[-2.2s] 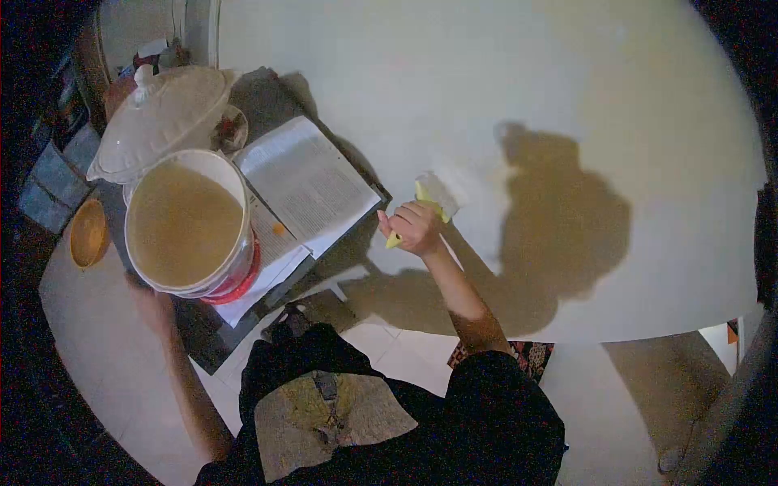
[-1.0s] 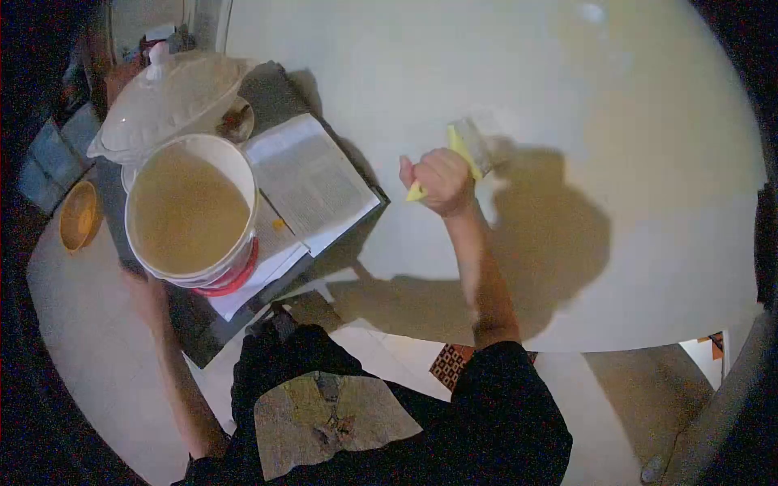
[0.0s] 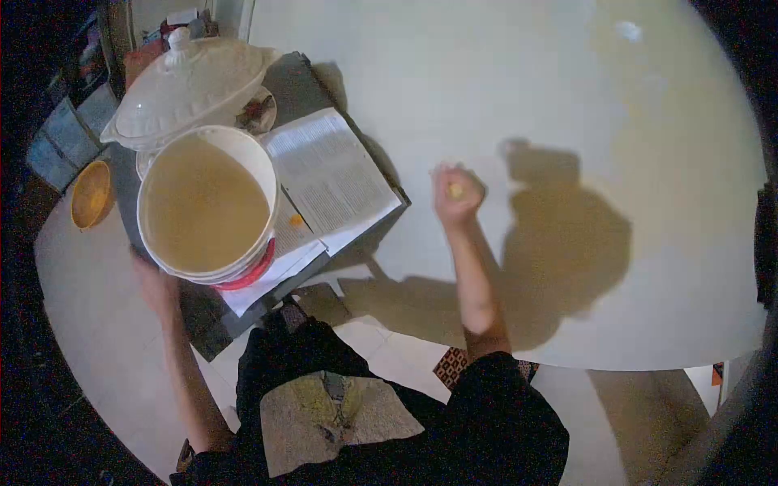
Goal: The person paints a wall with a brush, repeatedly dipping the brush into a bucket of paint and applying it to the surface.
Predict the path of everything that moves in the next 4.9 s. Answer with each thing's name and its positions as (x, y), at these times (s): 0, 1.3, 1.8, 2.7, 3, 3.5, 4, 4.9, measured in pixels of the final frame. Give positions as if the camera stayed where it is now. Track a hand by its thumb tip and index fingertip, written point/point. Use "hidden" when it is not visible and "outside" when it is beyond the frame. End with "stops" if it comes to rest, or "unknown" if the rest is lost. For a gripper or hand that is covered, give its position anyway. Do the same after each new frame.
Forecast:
wide paintbrush with yellow handle: (456, 188) (499, 192) (439, 200) (527, 161) (529, 131) (429, 195) (397, 203) (716, 194)
left hand: (167, 245)/(133, 241) (166, 245)/(137, 242) (162, 245)/(137, 237) (165, 247)/(134, 242) (155, 247)/(130, 244) stops
right hand: (440, 168)/(444, 178) (516, 187)/(512, 199) (430, 199)/(438, 210) (523, 148)/(525, 168) (484, 137)/(495, 160) (380, 205)/(395, 215) (385, 185)/(393, 203) (724, 147)/(714, 161)

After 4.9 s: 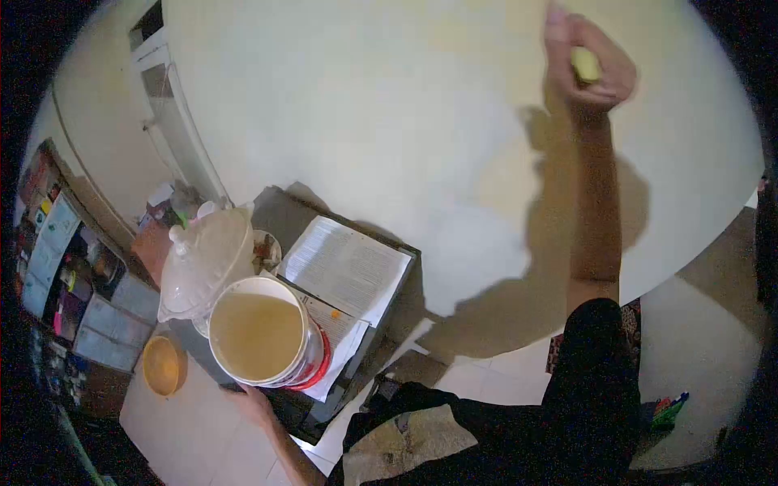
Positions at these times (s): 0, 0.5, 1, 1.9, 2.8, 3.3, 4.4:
wide paintbrush with yellow handle: (583, 63) (458, 210) (460, 235) (472, 230) (585, 112) (473, 220) (549, 111)
right hand: (547, 17)/(556, 38) (424, 232)/(443, 244) (438, 235)/(457, 247) (431, 258)/(451, 266) (560, 131)/(567, 145) (432, 247)/(446, 253) (546, 120)/(554, 131)

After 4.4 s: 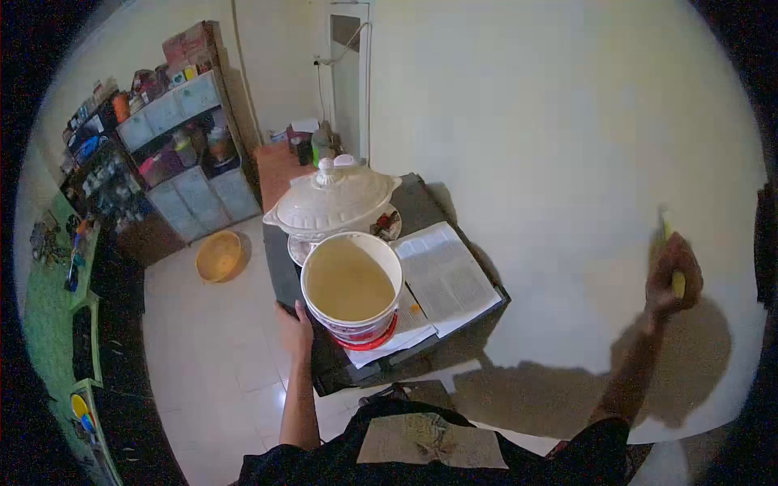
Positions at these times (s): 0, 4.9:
wide paintbrush with yellow handle: (669, 239) (558, 242)
right hand: (663, 246)/(664, 257) (550, 235)/(552, 244)

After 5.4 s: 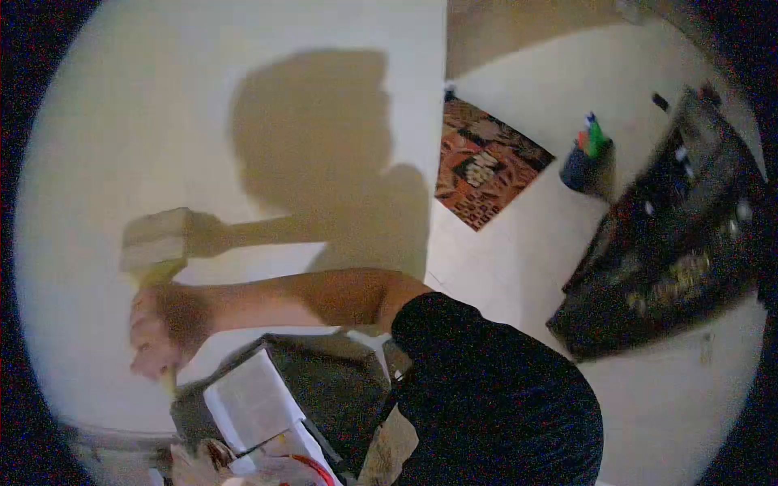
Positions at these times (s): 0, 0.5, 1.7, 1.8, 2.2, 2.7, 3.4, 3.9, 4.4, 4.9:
wide paintbrush with yellow handle: (158, 273) (235, 336) (123, 349) (147, 370) (205, 358) (229, 363) (187, 324) (165, 321) (233, 359) (255, 371)
right hand: (160, 379)/(158, 361) (242, 381)/(254, 372) (139, 370)/(158, 366) (167, 397)/(178, 392) (222, 393)/(229, 386) (242, 392)/(251, 385) (177, 323)/(183, 325) (153, 310)/(166, 312) (249, 389)/(254, 383) (263, 395)/(270, 388)

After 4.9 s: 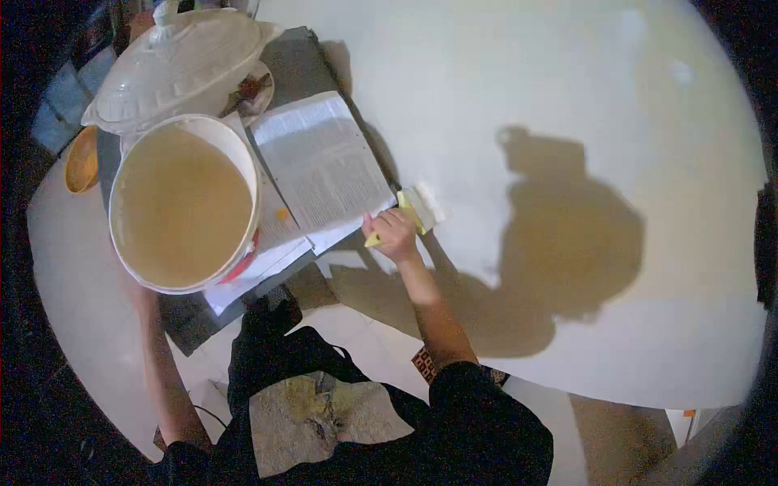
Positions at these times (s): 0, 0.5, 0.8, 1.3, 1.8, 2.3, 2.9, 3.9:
wide paintbrush with yellow handle: (405, 215) (479, 191) (512, 200) (454, 203) (410, 218) (594, 197) (430, 217) (437, 271)
left hand: (147, 252)/(121, 242) (146, 242)/(120, 235) (140, 238)/(117, 232) (143, 244)/(116, 232) (139, 261)/(128, 251) (141, 241)/(119, 228) (146, 235)/(117, 228) (135, 237)/(117, 230)
right hand: (365, 213)/(378, 230) (490, 178)/(484, 194) (540, 196)/(528, 211) (421, 209)/(432, 231) (397, 216)/(404, 234) (585, 204)/(576, 224) (437, 205)/(427, 231) (519, 272)/(478, 267)

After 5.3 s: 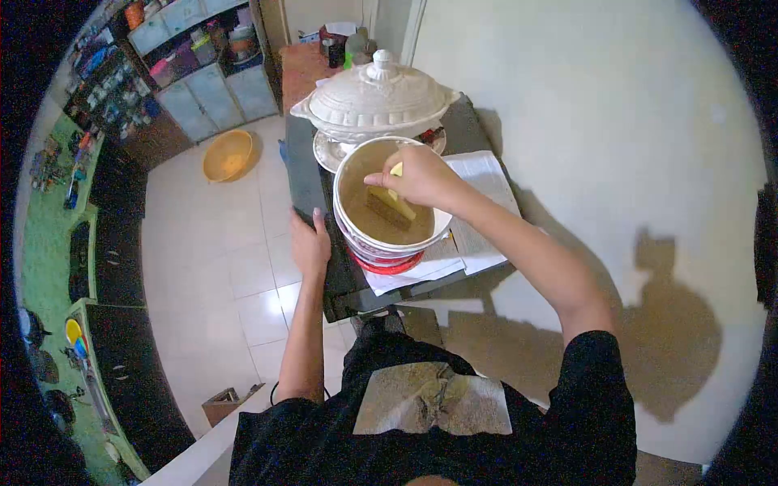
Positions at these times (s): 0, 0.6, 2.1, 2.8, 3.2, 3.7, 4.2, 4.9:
wide paintbrush with yellow handle: (394, 194) (453, 173) (507, 204) (598, 246) (594, 251) (590, 253) (600, 294) (622, 330)
right hand: (370, 183)/(394, 184) (497, 151)/(485, 165) (564, 236)/(545, 221) (613, 292)/(601, 278) (602, 294)/(593, 280) (578, 286)/(577, 266) (591, 318)/(603, 308) (608, 348)/(621, 340)

